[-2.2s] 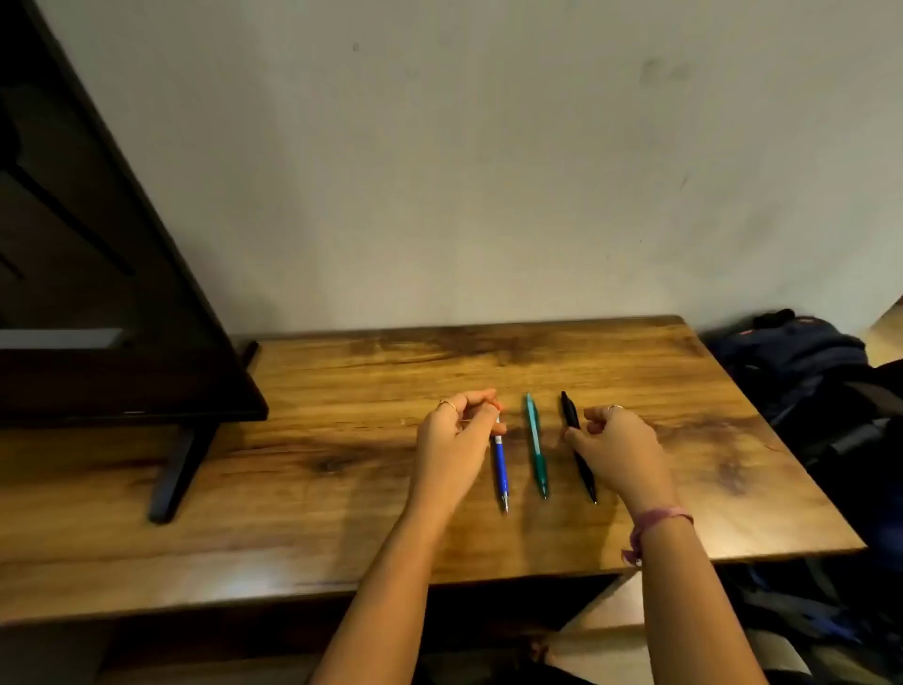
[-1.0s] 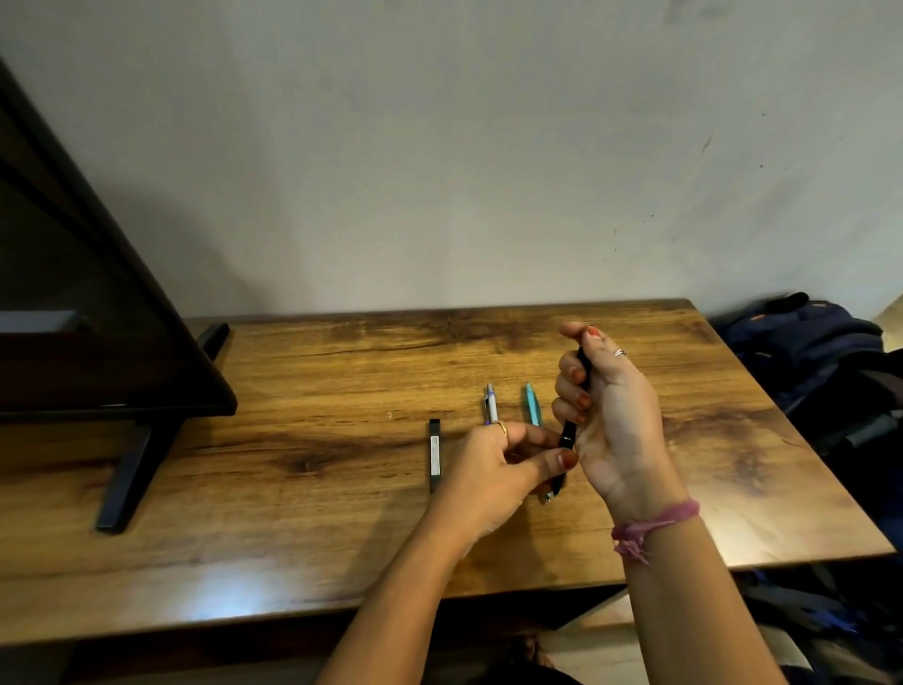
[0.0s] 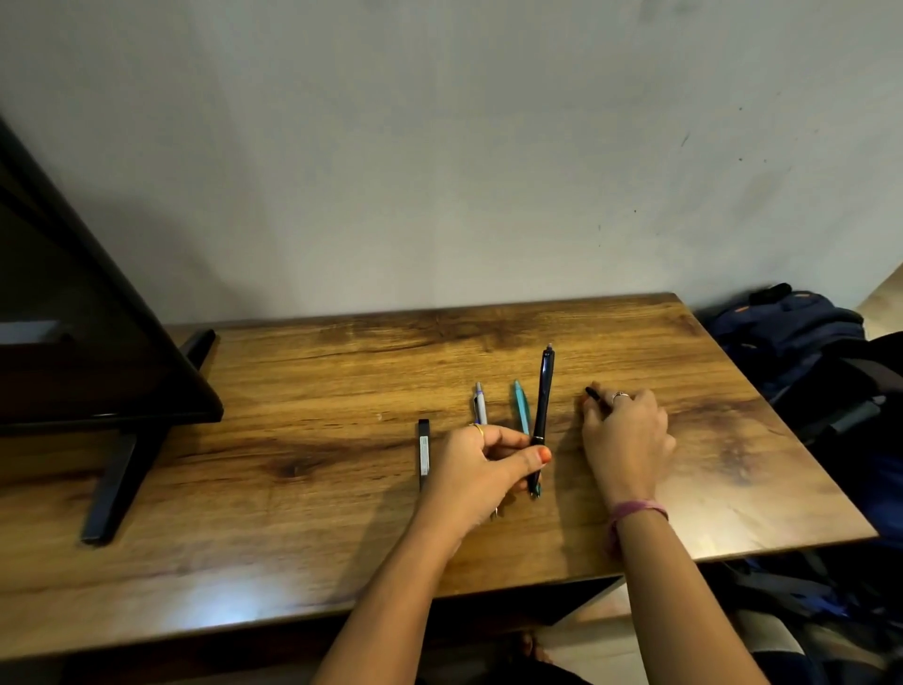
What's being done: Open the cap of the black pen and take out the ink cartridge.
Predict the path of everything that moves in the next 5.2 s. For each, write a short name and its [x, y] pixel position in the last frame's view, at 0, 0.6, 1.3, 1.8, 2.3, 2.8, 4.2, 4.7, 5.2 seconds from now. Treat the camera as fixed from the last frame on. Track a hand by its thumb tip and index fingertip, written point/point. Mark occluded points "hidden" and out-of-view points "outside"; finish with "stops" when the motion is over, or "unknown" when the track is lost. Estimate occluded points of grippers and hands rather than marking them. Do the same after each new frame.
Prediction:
black pen: [540, 419] [534, 412] [556, 419] [564, 423] [571, 439] [545, 419] [587, 442] [579, 446] hidden
slim refill case with white label: [423, 453] [423, 453] [423, 453] [423, 453] [423, 453] [423, 453] [423, 453] [425, 456] [430, 432]
tiny silver pen plug: [549, 346] [543, 338] [576, 345] hidden hidden hidden hidden hidden hidden
left hand: [551, 449]/[542, 444] [543, 441]/[535, 433] [559, 459]/[553, 451] [571, 465]/[567, 456] [572, 474]/[562, 460] [554, 446]/[543, 435] [424, 380]/[427, 383] [427, 417]/[411, 412] [439, 435]/[425, 413]
right hand: [592, 396]/[601, 387] [593, 396]/[605, 386] [579, 347]/[561, 343] [577, 346]/[566, 338] [606, 331]/[596, 325] [599, 421]/[600, 419] [580, 443]/[579, 445] [567, 439]/[576, 435] [523, 401]/[521, 396]

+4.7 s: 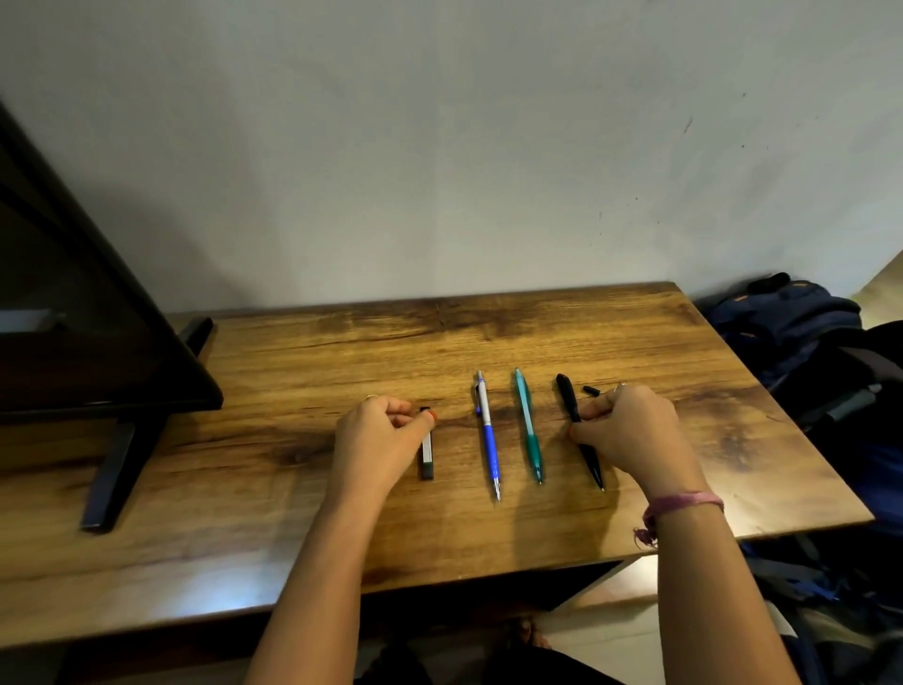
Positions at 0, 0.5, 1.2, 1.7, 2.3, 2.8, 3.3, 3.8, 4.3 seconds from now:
black pen: [581, 432] hidden hidden hidden [580, 404] hidden hidden hidden hidden
slim refill case with white label: [426, 443] [432, 420] [453, 403] [435, 388] [432, 381] [455, 391] [451, 403] [469, 389] [469, 391]
small square black case lid: [432, 408] [437, 404] [467, 383] [459, 422] [449, 471] stops
left hand: [428, 405]/[412, 400] [441, 422]/[426, 401] [463, 404]/[459, 375] [447, 389]/[443, 361] [441, 385]/[441, 348] [459, 400]/[466, 360] [461, 407]/[464, 366] [473, 404]/[466, 367] [475, 403]/[468, 367]
right hand: [569, 426]/[577, 422] [524, 388]/[523, 383] [474, 373]/[466, 368] [476, 382]/[470, 375] [476, 408]/[461, 405] [486, 409]/[470, 389] [497, 386]/[492, 373] [493, 361]/[496, 340] [490, 355]/[495, 336]

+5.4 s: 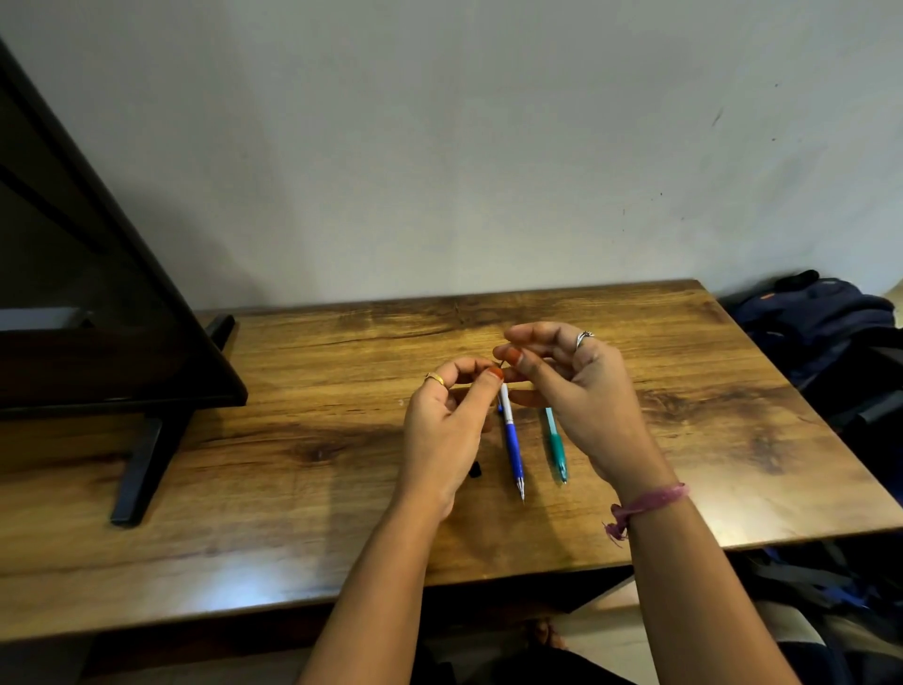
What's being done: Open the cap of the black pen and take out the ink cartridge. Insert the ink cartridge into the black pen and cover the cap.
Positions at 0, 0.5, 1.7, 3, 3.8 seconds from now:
black pen: [617, 418] [617, 418] [617, 418] [617, 418] [638, 429]
slim refill case with white label: hidden hidden [488, 428] hidden [456, 429]
thin refill stick: [502, 363] [492, 354] [516, 353] [617, 332] [672, 331]
left hand: [493, 365]/[502, 359] [481, 362]/[489, 354] [499, 370]/[503, 360] [486, 381]/[457, 361] [629, 438]/[619, 447]
right hand: [513, 355]/[506, 333] [508, 358]/[496, 345] [535, 333]/[529, 337] [645, 312]/[635, 316] [703, 311]/[693, 321]

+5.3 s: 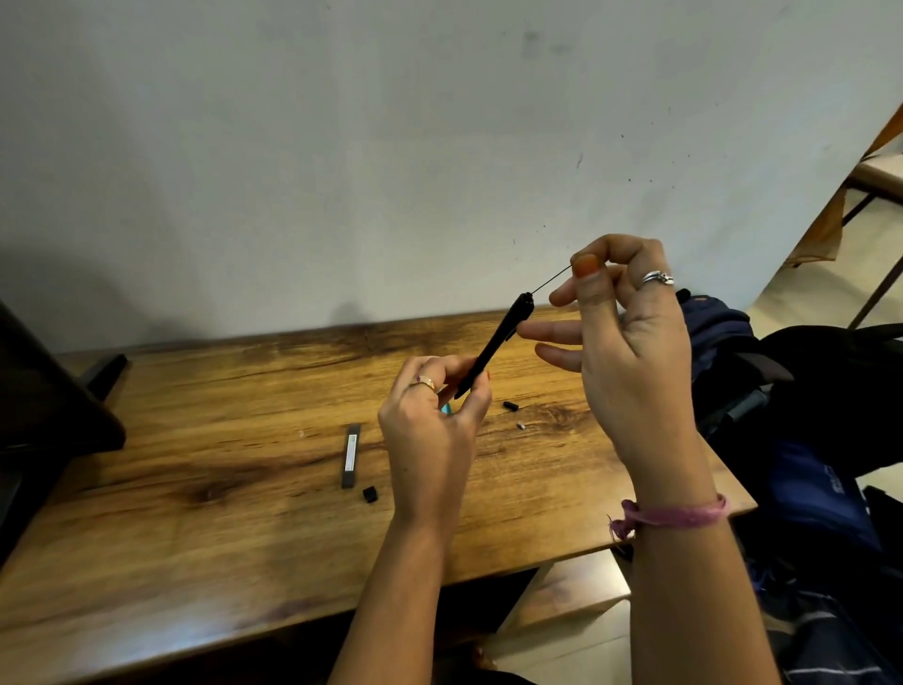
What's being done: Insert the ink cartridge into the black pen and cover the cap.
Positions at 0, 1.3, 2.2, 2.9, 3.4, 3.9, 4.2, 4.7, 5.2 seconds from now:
black pen: [487, 354] [489, 361] [487, 436] [474, 439] stops
slim refill case with white label: [350, 456] [350, 456] [350, 456] [350, 456] [350, 453] [338, 414] [345, 370] [365, 359] [370, 367]
small square black case lid: [370, 494] [370, 494] [370, 494] hidden hidden hidden [406, 345] [394, 321] [401, 338]
left hand: [484, 374]/[478, 360] [494, 388]/[487, 374] [326, 389]/[326, 371] [324, 398]/[327, 389] [370, 440]/[341, 437] [351, 424]/[341, 406] [353, 380]/[346, 355] [366, 373]/[360, 344] [371, 379]/[366, 354]
right hand: [583, 248]/[579, 251] [482, 378]/[489, 370] [496, 432]/[504, 424] [363, 473]/[371, 459] [365, 484]/[367, 469] [393, 412]/[391, 402] [412, 352]/[410, 331] [405, 331]/[404, 306] [416, 349]/[405, 321]

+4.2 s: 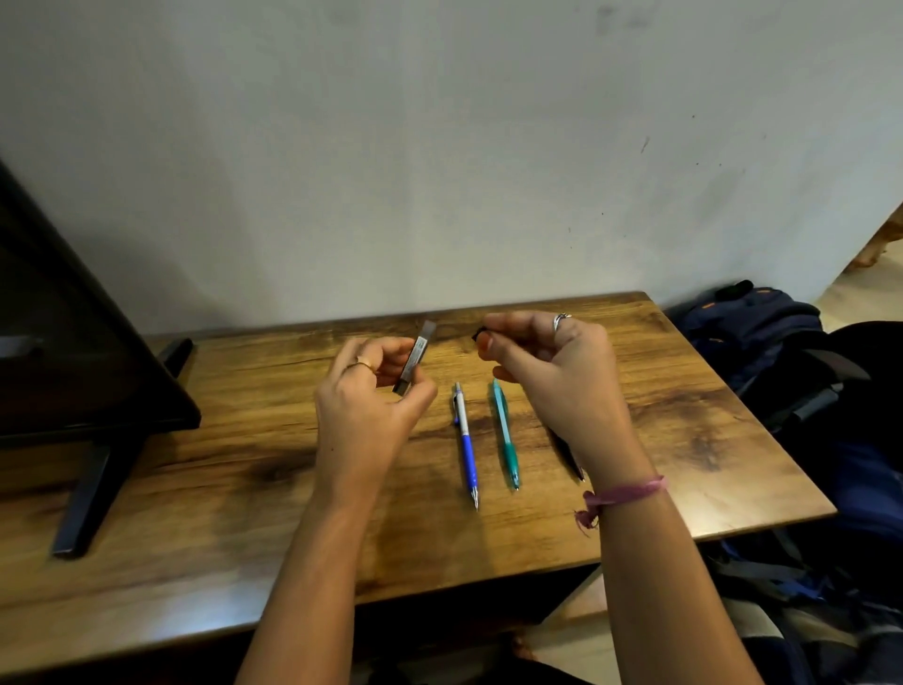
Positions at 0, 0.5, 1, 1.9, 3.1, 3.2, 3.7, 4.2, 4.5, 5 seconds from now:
black pen: [557, 439] [557, 439] [557, 439] [557, 439] [530, 394] [534, 393] [536, 397] [557, 405] [574, 409] [572, 412]
slim refill case with white label: [415, 357] [440, 347] [445, 355] [409, 396] [412, 435] stops
small square black case lid: [480, 333] [474, 309] [475, 327] [414, 373] [413, 407] stops
tiny silver pen plug: [579, 420] [579, 420] [579, 420] [579, 420] [579, 420] [579, 420] [579, 420] [591, 371] [600, 331] [593, 335]
left hand: [419, 368]/[413, 343] [436, 362]/[431, 332] [440, 368]/[435, 342] [419, 407]/[409, 388] [546, 390]/[530, 384] [547, 389]/[533, 381] [546, 397]/[535, 387] [567, 413]/[552, 399] [581, 420]/[571, 402] [576, 422]/[570, 407]
right hand: [483, 341]/[483, 320] [481, 319]/[481, 294] [489, 338]/[478, 309] [570, 421]/[568, 421] [529, 425]/[529, 412] [534, 423]/[534, 411] [600, 403]/[596, 402] [572, 399]/[573, 407] [608, 334]/[601, 334] [604, 339]/[592, 335]

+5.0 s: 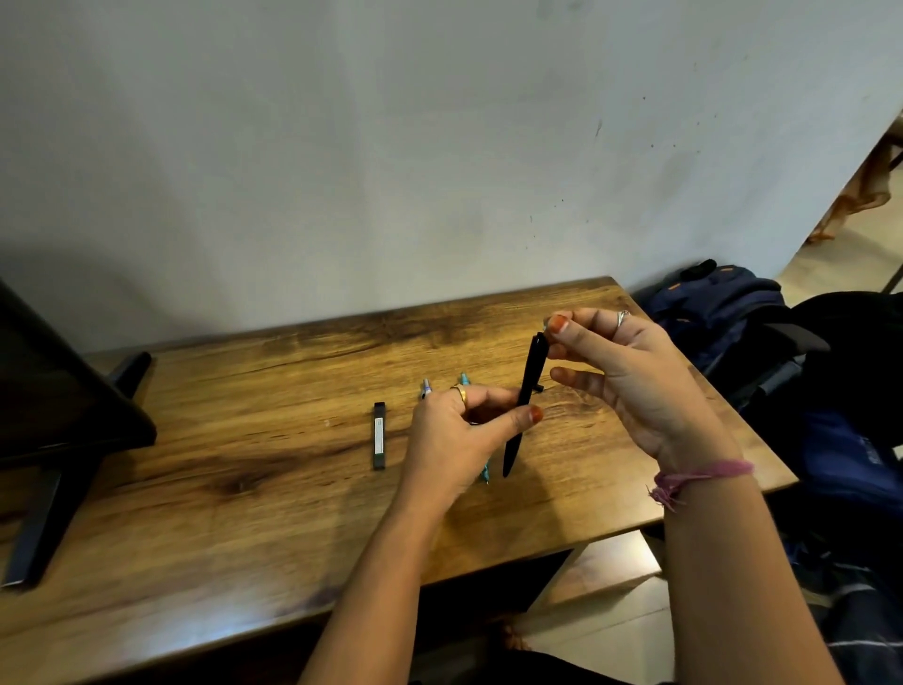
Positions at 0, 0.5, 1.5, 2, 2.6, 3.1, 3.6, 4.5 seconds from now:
black pen: [525, 403] [525, 410] [520, 419] [524, 418] [523, 416] [526, 416] [529, 418] [587, 335]
black pen end cap: [539, 388] hidden hidden hidden [543, 329] [546, 333] [540, 338] [634, 262]
tiny silver pen plug: [546, 323] [550, 337] [524, 343] [532, 341] hidden hidden hidden hidden
left hand: [538, 411]/[532, 397] [538, 418]/[531, 405] [540, 416]/[529, 404] [543, 416]/[532, 405] [544, 417]/[540, 400] [543, 420]/[541, 409] [544, 418]/[540, 406] [415, 349]/[419, 351]
right hand: [558, 326]/[548, 323] [558, 337]/[546, 335] [534, 381]/[540, 363] [544, 323]/[543, 328] [551, 322]/[538, 321] [556, 331]/[540, 325] [547, 341]/[531, 337] [616, 286]/[578, 287]

